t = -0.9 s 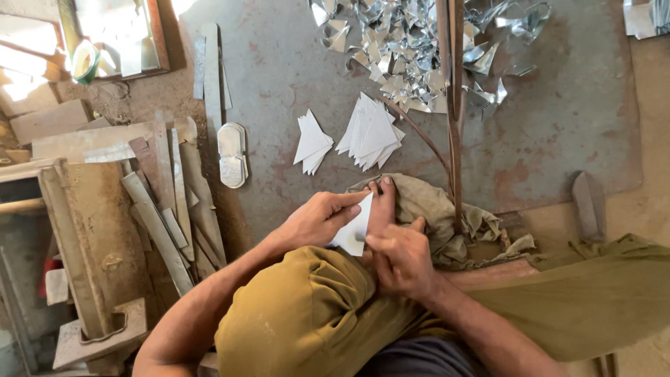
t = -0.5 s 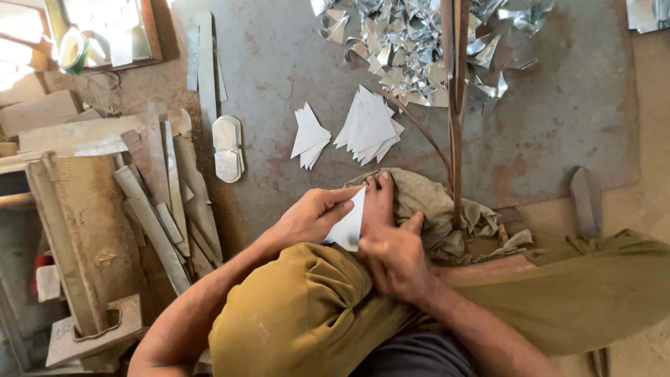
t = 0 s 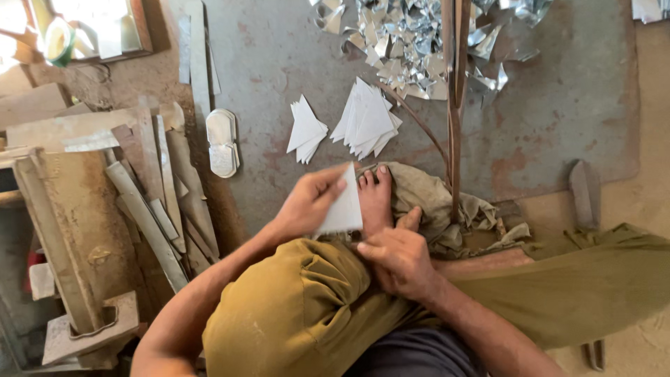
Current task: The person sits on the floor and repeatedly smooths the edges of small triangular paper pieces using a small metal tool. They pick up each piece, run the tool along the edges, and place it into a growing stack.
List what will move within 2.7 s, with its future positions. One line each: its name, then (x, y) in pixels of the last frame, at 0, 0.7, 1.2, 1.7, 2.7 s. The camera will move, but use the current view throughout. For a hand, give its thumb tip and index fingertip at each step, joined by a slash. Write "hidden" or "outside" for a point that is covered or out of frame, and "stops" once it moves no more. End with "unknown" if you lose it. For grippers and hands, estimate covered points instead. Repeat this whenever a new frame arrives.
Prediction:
white triangular piece: (343, 206) (310, 125) (337, 142) stops
small dark metal tool: (356, 240) (417, 194) (382, 157) (371, 152) (365, 143)
left hand: (345, 177)/(357, 163) (316, 120)/(300, 102) (331, 125)/(325, 74) (303, 115)/(312, 82) (299, 114)/(312, 82)
right hand: (373, 250)/(366, 244) (412, 197)/(416, 184) (380, 157)/(386, 145) (372, 159)/(378, 150) (372, 143)/(376, 138)

